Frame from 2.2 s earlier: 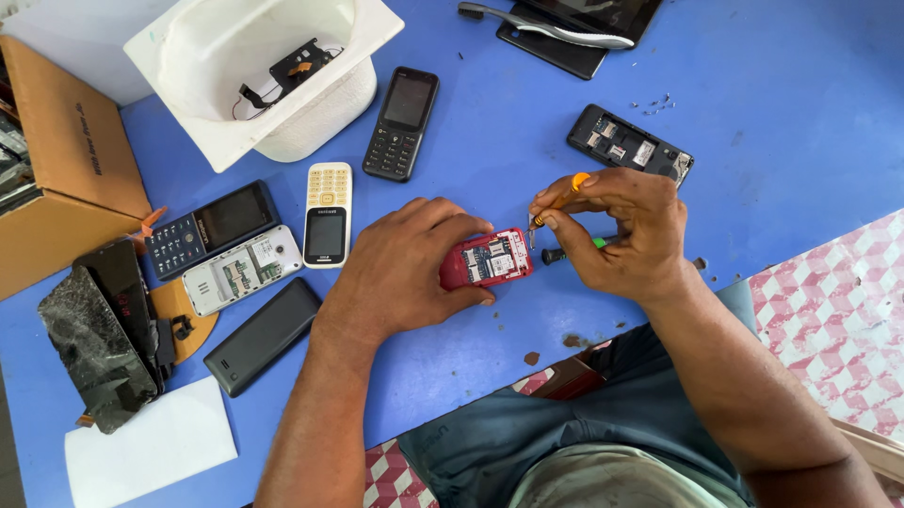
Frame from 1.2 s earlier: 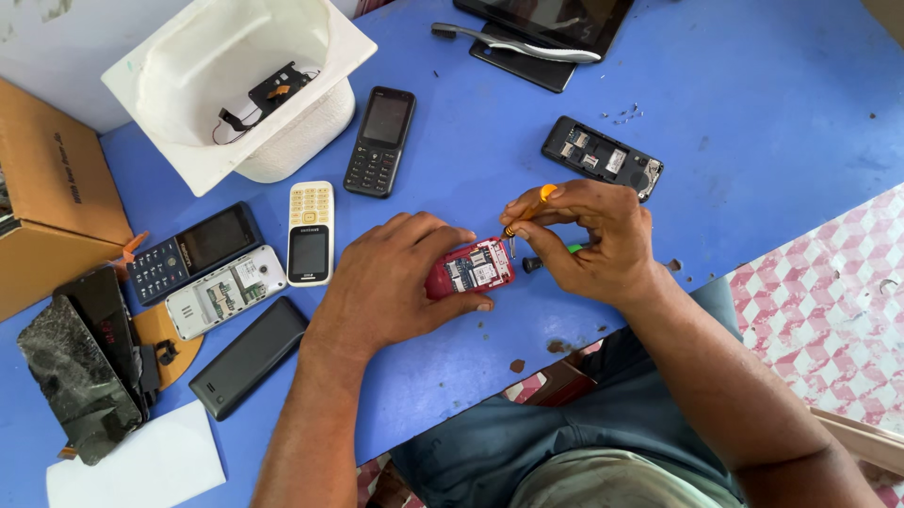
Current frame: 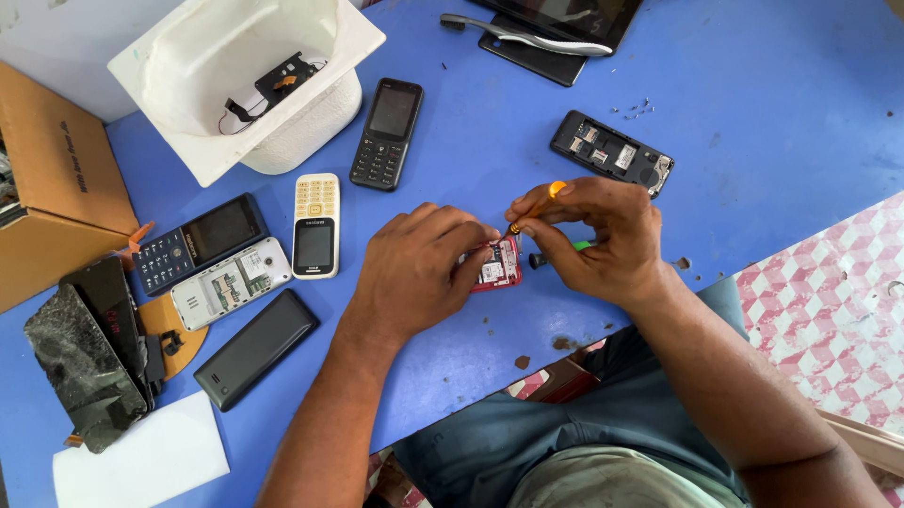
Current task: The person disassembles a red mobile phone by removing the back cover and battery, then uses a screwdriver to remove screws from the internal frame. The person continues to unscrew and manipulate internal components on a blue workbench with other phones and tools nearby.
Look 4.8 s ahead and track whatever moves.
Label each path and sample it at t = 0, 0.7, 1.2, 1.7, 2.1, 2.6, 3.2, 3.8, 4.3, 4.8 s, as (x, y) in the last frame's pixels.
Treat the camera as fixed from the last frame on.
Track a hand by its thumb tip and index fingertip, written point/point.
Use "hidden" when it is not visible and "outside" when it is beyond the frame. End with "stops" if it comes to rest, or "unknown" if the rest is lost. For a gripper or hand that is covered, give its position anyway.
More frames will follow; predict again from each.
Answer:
red mobile phone: (483, 267) (483, 270) (464, 276) stops
orange screwdriver: (534, 209) (559, 204) (569, 223) (561, 200) (561, 198) (550, 224) (550, 233) (551, 225) (551, 191) (453, 198)
left hand: (488, 250)/(487, 238) (489, 240)/(487, 229) (463, 238)/(458, 224) (447, 218)/(449, 204) (454, 219)/(450, 203) (466, 224)/(447, 215) (471, 227)/(453, 214) (472, 233)/(455, 211) (435, 207)/(436, 193) (415, 236)/(422, 212)
right hand: (531, 223)/(566, 187) (552, 214)/(609, 178) (571, 222)/(646, 206) (558, 200)/(647, 181) (562, 197)/(646, 182) (545, 224)/(618, 198) (537, 233)/(613, 223) (544, 226)/(612, 223) (544, 195)/(602, 174) (459, 203)/(480, 169)

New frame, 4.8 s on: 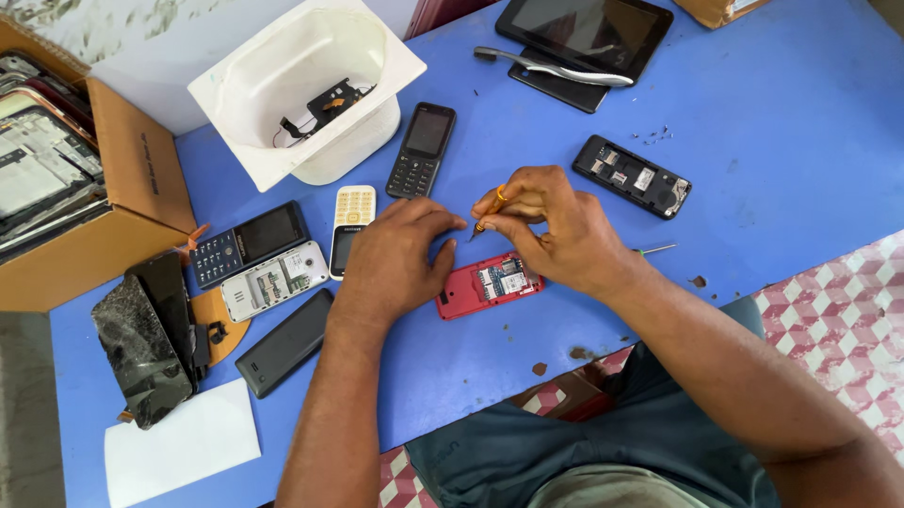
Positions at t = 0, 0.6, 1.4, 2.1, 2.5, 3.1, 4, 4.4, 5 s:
orange screwdriver: (489, 213) (491, 211) (527, 194) (560, 209) (559, 211) (556, 216) (554, 159) (565, 180) (565, 180)
green and black screwdriver: (647, 251) (647, 251) (647, 251) (647, 251) (647, 251) (647, 251) (647, 251) (587, 269) (501, 166)
left hand: (451, 248)/(459, 226) (451, 251)/(450, 234) (472, 235)/(465, 227) (464, 213)/(449, 208) (463, 213)/(448, 206) (466, 213)/(449, 206) (454, 219)/(456, 201) (465, 222)/(464, 216) (452, 214)/(454, 207)
right hand: (495, 218)/(515, 187) (500, 215)/(522, 185) (529, 196)/(569, 168) (555, 217)/(615, 197) (554, 220)/(609, 199) (551, 226)/(602, 208) (557, 180)/(551, 135) (586, 282)/(569, 248) (506, 179)/(532, 126)

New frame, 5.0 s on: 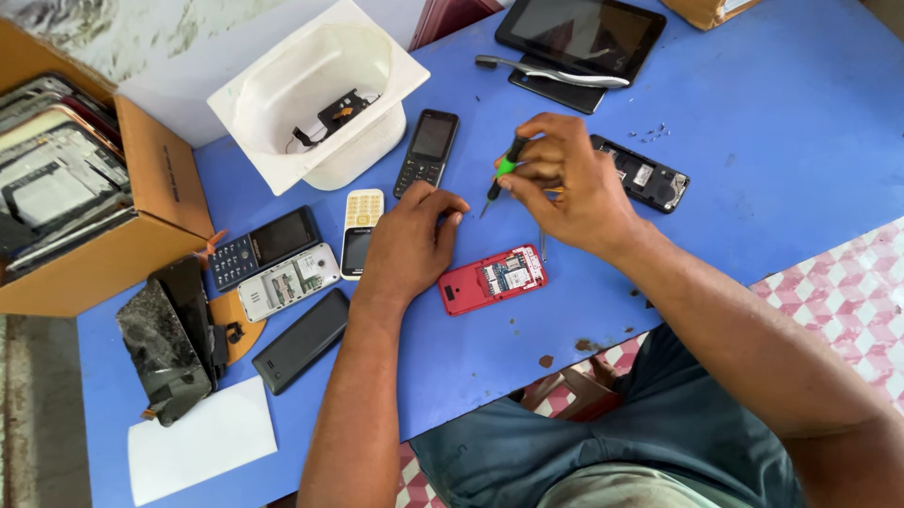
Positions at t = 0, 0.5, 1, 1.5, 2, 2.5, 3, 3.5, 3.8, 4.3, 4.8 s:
green and black screwdriver: (506, 167) (523, 152) (538, 150) (536, 164) (532, 169) (527, 179) (524, 179) (594, 212) (583, 240) (559, 264) (553, 285)
left hand: (458, 215)/(461, 208) (461, 218)/(466, 206) (484, 217)/(477, 202) (479, 213)/(474, 204) (480, 215)/(473, 206) (480, 214)/(472, 207) (479, 217)/(472, 204) (504, 308)/(498, 243) (507, 310)/(503, 254) (509, 313)/(501, 258) (505, 292)/(492, 250)
right hand: (511, 180)/(535, 128) (524, 166)/(556, 117) (540, 162)/(584, 114) (539, 177)/(584, 133) (537, 185)/(579, 145) (533, 193)/(573, 157) (533, 193)/(572, 158) (587, 222)/(641, 169) (582, 255)/(620, 206) (559, 278)/(576, 243) (536, 294)/(566, 258)

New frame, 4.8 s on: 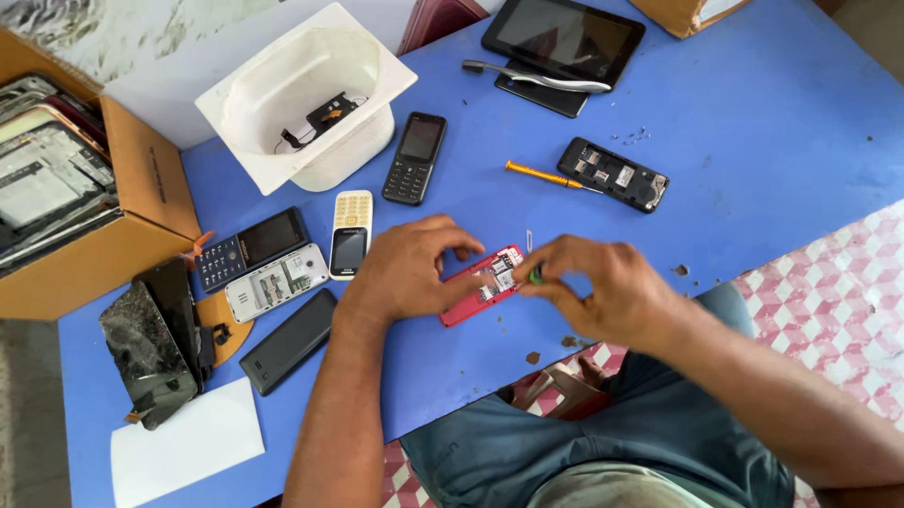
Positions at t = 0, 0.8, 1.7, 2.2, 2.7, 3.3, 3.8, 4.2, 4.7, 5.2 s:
green and black screwdriver: (535, 275) (535, 266) (595, 189) (590, 175) (596, 173) (590, 198) (586, 207) (590, 212) (595, 217) (580, 235)
small silver metal clip: (530, 241) (530, 241) (530, 241) (479, 224) (479, 233) stops
left hand: (490, 287)/(476, 246) (490, 317)/(472, 255) (500, 282)/(491, 234) (495, 241)/(490, 206) (504, 252)/(494, 225) (497, 239)/(493, 223) (495, 243)/(489, 226) (498, 235)/(493, 224) stops
right hand: (520, 287)/(548, 250) (520, 292)/(554, 251) (584, 195)/(642, 165) (580, 177)/(635, 144) (584, 177)/(648, 150) (575, 203)/(652, 184) (569, 215)/(649, 194) (571, 226)/(657, 200) (576, 230)/(666, 204) (559, 242)/(640, 220)

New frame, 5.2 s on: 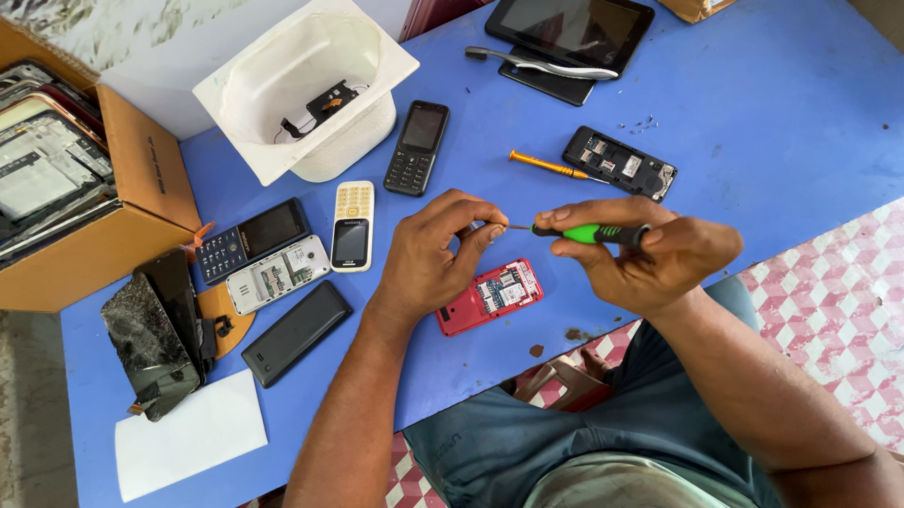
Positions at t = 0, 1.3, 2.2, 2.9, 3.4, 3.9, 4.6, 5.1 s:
green and black screwdriver: (583, 233) (574, 248) (556, 253) (525, 243) (512, 237) (508, 237) (713, 75) (603, 117)
left hand: (501, 230)/(498, 221) (512, 331)/(496, 268) (511, 329)/(494, 269) (508, 336)/(494, 261) (456, 336)/(439, 281) (457, 333)/(440, 285) (491, 304)/(439, 267) (478, 240)/(459, 210)
right hand: (562, 239)/(646, 218) (562, 262)/(613, 231) (548, 267)/(584, 240) (498, 257)/(528, 208) (495, 255)/(518, 210) (504, 250)/(520, 205) (695, 84)/(771, 52) (585, 131)/(665, 90)

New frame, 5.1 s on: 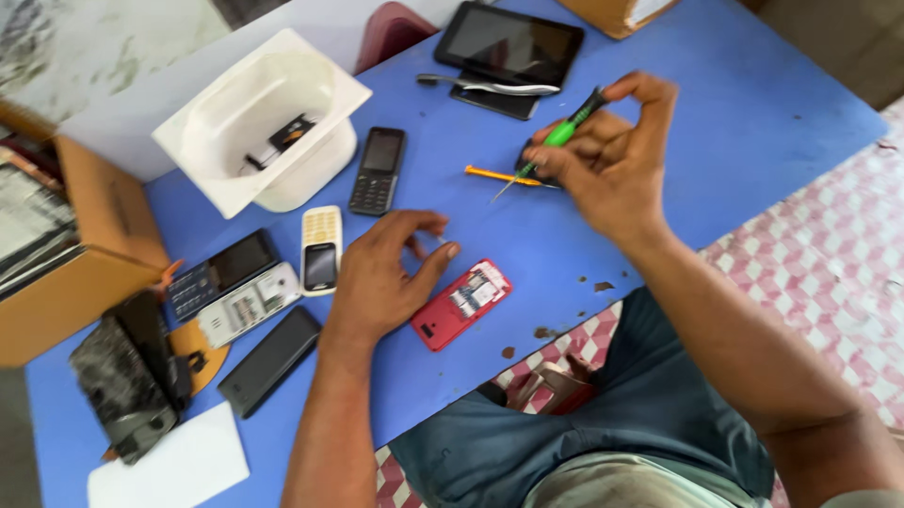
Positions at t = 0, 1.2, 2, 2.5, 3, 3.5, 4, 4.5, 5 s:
green and black screwdriver: (559, 135) (527, 152) (523, 179) (524, 185) (524, 190) (524, 192) (527, 196) (490, 253) (465, 259)
left hand: (458, 255)/(437, 229) (443, 218)/(447, 211) (448, 222)/(446, 209) (440, 220)/(455, 218) (446, 219)/(460, 225) (448, 222)/(461, 226) (440, 219)/(459, 221) (440, 313)/(434, 289) (440, 313)/(436, 291)
right hand: (545, 149)/(610, 107) (515, 164)/(564, 121) (512, 190)/(572, 159) (512, 195)/(575, 166) (508, 203)/(572, 174) (508, 205)/(574, 176) (511, 209)/(576, 178) (486, 269)/(510, 223) (463, 276)/(470, 233)

